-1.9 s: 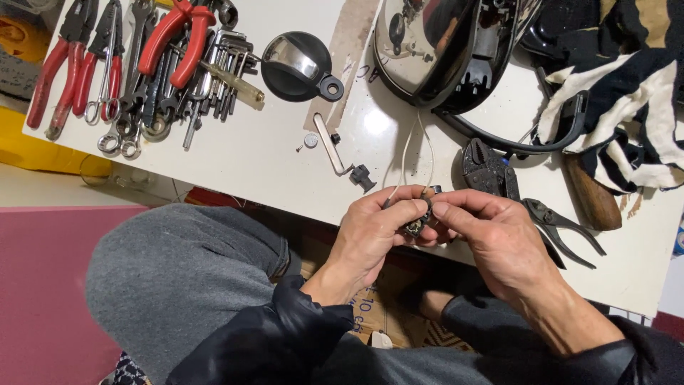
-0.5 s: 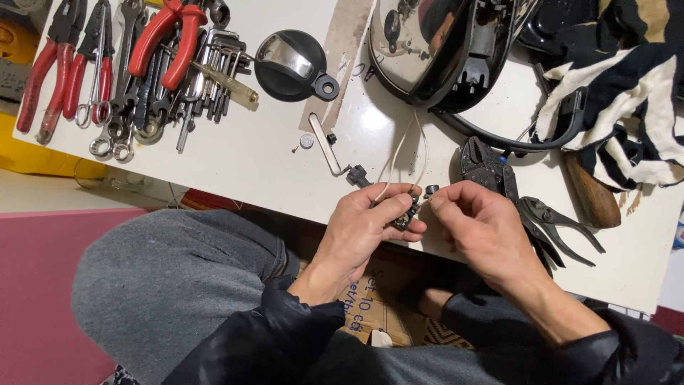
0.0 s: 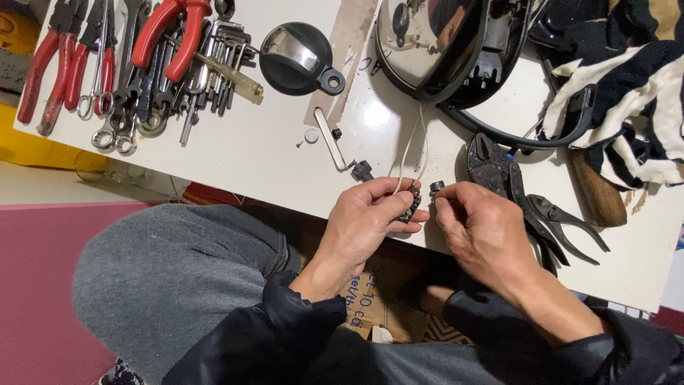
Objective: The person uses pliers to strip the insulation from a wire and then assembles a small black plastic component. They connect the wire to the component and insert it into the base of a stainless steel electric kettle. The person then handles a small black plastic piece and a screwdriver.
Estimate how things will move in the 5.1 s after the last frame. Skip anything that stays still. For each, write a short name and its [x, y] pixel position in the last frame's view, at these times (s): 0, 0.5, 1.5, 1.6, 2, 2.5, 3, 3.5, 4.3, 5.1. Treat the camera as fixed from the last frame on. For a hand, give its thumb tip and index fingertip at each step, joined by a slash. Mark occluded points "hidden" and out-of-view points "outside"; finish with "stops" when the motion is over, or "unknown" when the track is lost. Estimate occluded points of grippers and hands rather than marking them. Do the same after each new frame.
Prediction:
black kettle switch with white wires: [409, 204] [405, 203] [410, 202] [411, 206] [411, 209] [415, 196] [410, 193] [403, 193] [399, 186] [342, 153]
large dark locking pliers: [503, 185] [503, 185] [572, 185] [620, 173] outside outside [651, 200] [662, 207] outside outside
flat notched black plastic piece: hidden [467, 227] [467, 227] [467, 227] [467, 227] [467, 227] [467, 227] [467, 227] [470, 218] [481, 206]
left hand: [410, 195]/[418, 185] [407, 192]/[414, 184] [410, 195]/[420, 187] [409, 197]/[419, 187] [410, 191]/[419, 187] [409, 185]/[412, 184] [400, 183]/[403, 179] [396, 181]/[403, 177] [393, 178]/[392, 170] [332, 142]/[337, 138]
right hand: [440, 201]/[438, 203] [468, 202]/[458, 191] [536, 224]/[577, 167] [578, 204]/[640, 156] [651, 204]/outside [637, 216]/outside [610, 208]/[671, 189] [646, 182]/[660, 162] [466, 227]/[473, 211] [462, 206]/[471, 192]

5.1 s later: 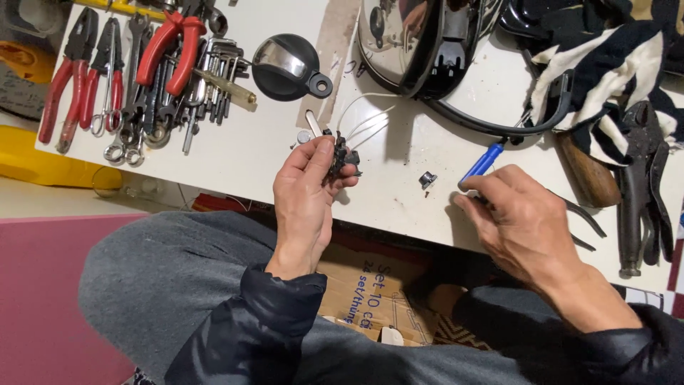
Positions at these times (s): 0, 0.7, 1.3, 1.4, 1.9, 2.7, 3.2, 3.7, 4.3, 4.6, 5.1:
black kettle switch with white wires: [337, 155] [384, 176] [390, 188] [391, 188] [390, 180] [413, 206] [414, 208] [415, 205] [421, 194] [424, 192] [431, 191]
left hand: [326, 145]/[332, 141] [383, 174]/[376, 162] [395, 183]/[384, 171] [394, 183]/[383, 172] [390, 182]/[386, 170] [414, 203]/[411, 189] [416, 199]/[413, 186] [415, 195]/[417, 184] [415, 188]/[422, 186] [419, 188]/[425, 181] [412, 176]/[416, 176]
right hand: [458, 200]/[466, 186] [541, 212]/[536, 199] [525, 185]/[530, 173] [553, 166]/[557, 149] [537, 140]/[532, 120] [434, 209]/[428, 188] [423, 210]/[413, 195] [422, 209]/[417, 191] [428, 205]/[424, 192] [426, 207]/[421, 194] [430, 208]/[435, 195]

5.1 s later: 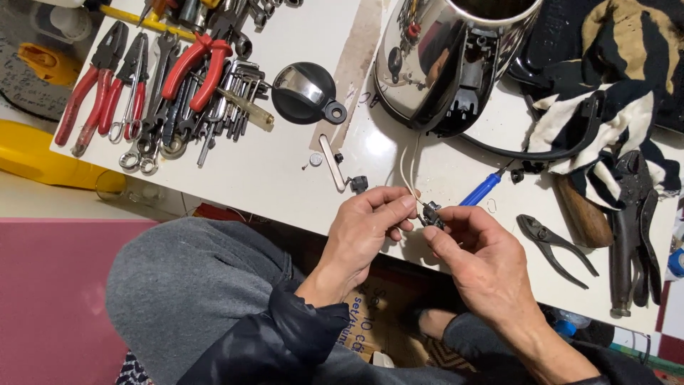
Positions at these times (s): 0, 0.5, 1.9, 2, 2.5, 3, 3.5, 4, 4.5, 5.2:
left hand: [414, 199]/[417, 200] [422, 215]/[417, 199] [419, 210]/[408, 201] [421, 211]/[409, 202] [422, 215]/[411, 207] [425, 215]/[419, 213] [430, 216]/[429, 215] [423, 209]/[423, 210] [424, 208]/[425, 213] [423, 208]/[424, 215]
right hand: [429, 231]/[434, 219] [430, 234]/[437, 222] [431, 238]/[435, 224] [431, 239]/[436, 225] [433, 238]/[441, 226] [431, 234]/[447, 223] [435, 231]/[450, 219] [435, 232]/[444, 221] [435, 233]/[445, 226] [433, 237]/[450, 226]

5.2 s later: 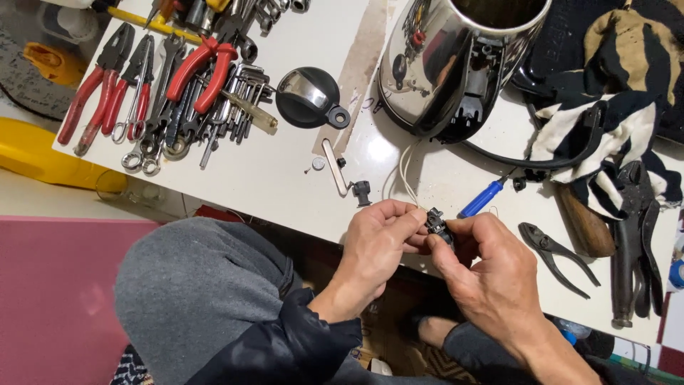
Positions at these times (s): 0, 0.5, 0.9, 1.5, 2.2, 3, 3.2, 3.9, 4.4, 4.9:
left hand: [425, 212]/[425, 219] [417, 197]/[415, 204] [429, 211]/[430, 218] [428, 207]/[429, 215] [428, 205]/[431, 214] [431, 210]/[429, 228] [430, 210]/[429, 229] [436, 208]/[440, 217] [434, 210]/[432, 219] [433, 218]/[438, 224]
right hand: [435, 241]/[451, 231] [443, 241]/[455, 232] [444, 236]/[455, 224] [444, 238]/[457, 224] [442, 238]/[457, 226] [441, 238]/[457, 230] [441, 237]/[457, 230] [450, 234]/[465, 223] [433, 244]/[452, 232] [430, 238]/[451, 225]

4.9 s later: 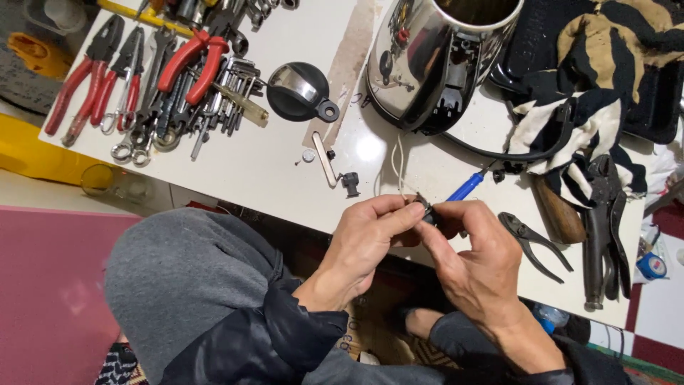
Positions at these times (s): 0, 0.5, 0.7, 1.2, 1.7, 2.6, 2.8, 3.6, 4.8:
black kettle switch with white wires: [425, 212] [325, 157] [316, 142] hidden hidden [327, 184] [327, 184] [327, 184] hidden
black plastic switch lever: [349, 183] [349, 183] [349, 183] [349, 183] [349, 183] [349, 183] [349, 183] [345, 178] [384, 195]
small black and metal switch part: hidden [413, 204] [413, 204] [413, 202] [417, 196] [445, 187] [437, 194] [436, 185] [436, 185]
left hand: [420, 206]/[425, 212] [333, 134]/[337, 127] [315, 127]/[313, 119] [307, 139]/[304, 128] [339, 162]/[338, 152] [389, 200]/[384, 195] [380, 200]/[378, 188] [334, 177]/[338, 164] [381, 203]/[385, 183]
right hand: [418, 225]/[437, 213] [443, 212]/[441, 205] [446, 209]/[441, 201] [426, 207]/[414, 194] [419, 203]/[421, 194] [443, 192]/[448, 183] [441, 202]/[443, 194] [417, 213]/[416, 213] [396, 199]/[392, 196]

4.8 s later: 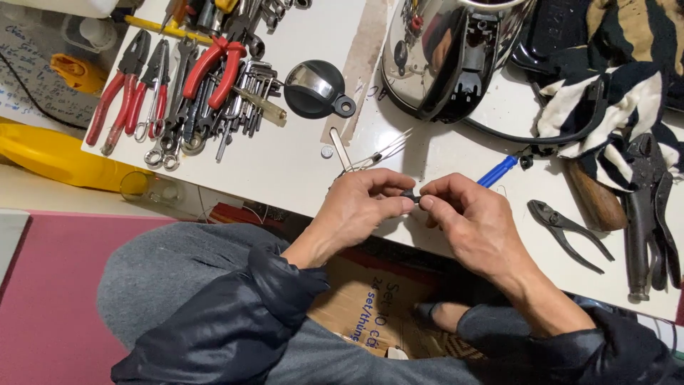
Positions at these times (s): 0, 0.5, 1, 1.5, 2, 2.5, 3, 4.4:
black plastic switch lever: [411, 197] [453, 186] [484, 147] [488, 125] [492, 116] [496, 117] [488, 127] [442, 204]
left hand: [409, 204]/[412, 184] [448, 187]/[448, 183] [483, 146]/[479, 147] [449, 50]/[442, 56] [487, 65]/[490, 77] [478, 73]/[490, 80] [487, 25]/[463, 65] [387, 71]/[388, 71]
right hand: [425, 199]/[420, 197] [461, 182]/[453, 167] [472, 166]/[491, 122] [478, 145]/[493, 101] [497, 131]/[498, 103] [494, 136]/[500, 95] [485, 144]/[491, 109] [440, 224]/[449, 190]

